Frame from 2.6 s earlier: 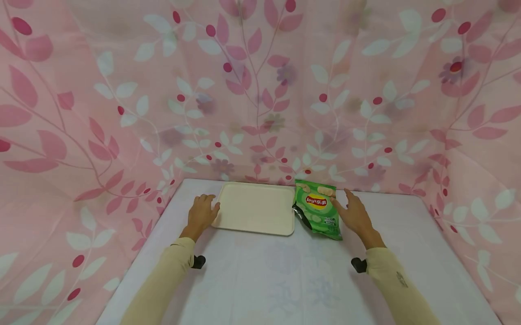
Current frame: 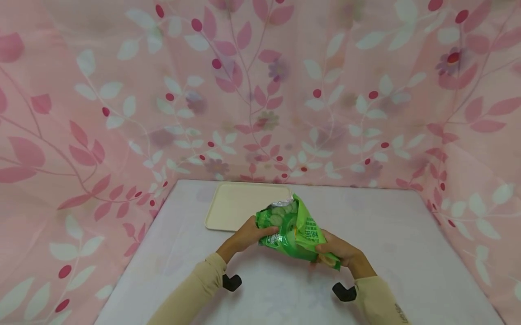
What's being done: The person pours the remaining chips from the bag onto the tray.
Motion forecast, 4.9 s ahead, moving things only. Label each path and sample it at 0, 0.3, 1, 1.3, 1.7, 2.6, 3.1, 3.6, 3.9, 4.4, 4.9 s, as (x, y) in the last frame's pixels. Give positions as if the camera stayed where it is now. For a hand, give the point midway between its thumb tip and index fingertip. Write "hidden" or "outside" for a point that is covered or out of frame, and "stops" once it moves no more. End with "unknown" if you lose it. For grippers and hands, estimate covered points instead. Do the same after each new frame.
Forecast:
green chip bag: (293, 230) (291, 231) (294, 223) (293, 210) (285, 197) (275, 192) stops
left hand: (277, 227) (277, 228) (243, 218) (208, 212) stops
right hand: (306, 247) (300, 256) (307, 241) (306, 224) (298, 207) (287, 196) stops

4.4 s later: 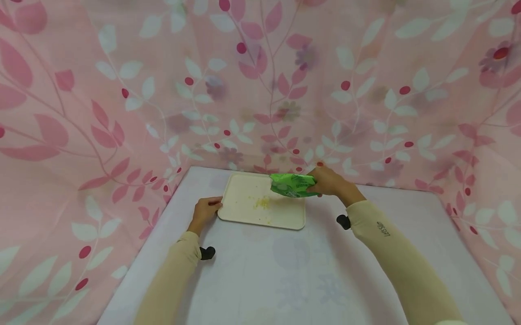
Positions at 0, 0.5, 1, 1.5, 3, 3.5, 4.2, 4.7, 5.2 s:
green chip bag: (293, 185) (293, 183) (293, 183) (293, 179) (288, 181) (284, 184) (287, 177) (287, 173) (288, 166)
right hand: (305, 189) (305, 188) (306, 186) (306, 185) (305, 181) (297, 185) (301, 179) (303, 177) (304, 174)

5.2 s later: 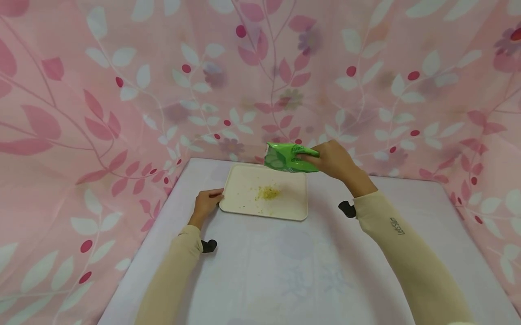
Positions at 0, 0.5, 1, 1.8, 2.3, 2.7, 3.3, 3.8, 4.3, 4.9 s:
green chip bag: (291, 158) (292, 161) (292, 166) (288, 171) (288, 169) (291, 174) (293, 165) (294, 156) (294, 154) (292, 158)
right hand: (308, 166) (310, 166) (304, 169) (300, 170) (302, 172) (304, 177) (310, 167) stops

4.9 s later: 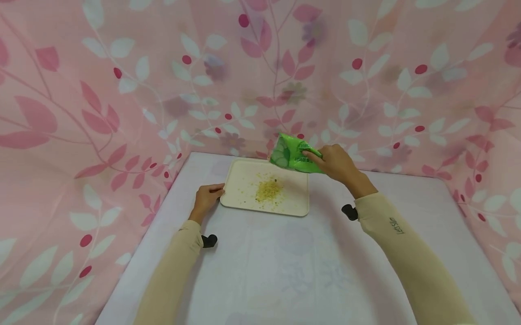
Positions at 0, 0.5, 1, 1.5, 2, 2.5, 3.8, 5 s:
green chip bag: (295, 154) (296, 157) (297, 157) (298, 162) (298, 164) (300, 166) (297, 154) (301, 153)

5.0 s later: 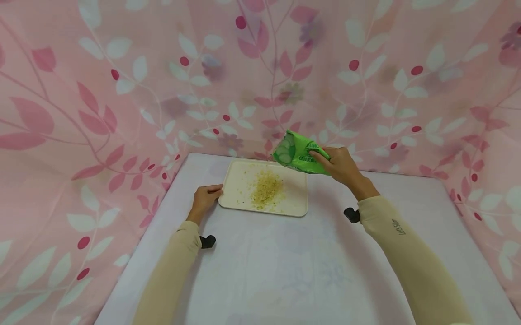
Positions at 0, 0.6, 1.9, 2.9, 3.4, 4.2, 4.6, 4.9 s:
green chip bag: (299, 153) (300, 158) (302, 163) (302, 166) (304, 168) (302, 157) (303, 167) (303, 165)
right hand: (318, 161) (319, 164) (322, 167) (323, 171) (325, 173) (324, 166) (324, 172) (324, 170)

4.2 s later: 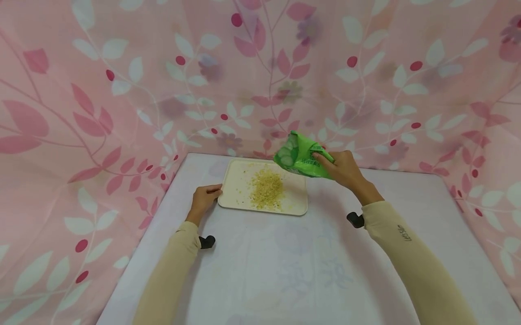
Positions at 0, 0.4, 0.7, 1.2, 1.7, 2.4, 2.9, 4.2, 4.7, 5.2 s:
green chip bag: (301, 156) (302, 166) (302, 164) (303, 166) (302, 162) (302, 166) (301, 168) (305, 166) (324, 165) (333, 187)
right hand: (323, 165) (323, 170) (324, 169) (324, 169) (325, 168) (324, 172) (321, 173) (327, 174) (331, 170) (340, 190)

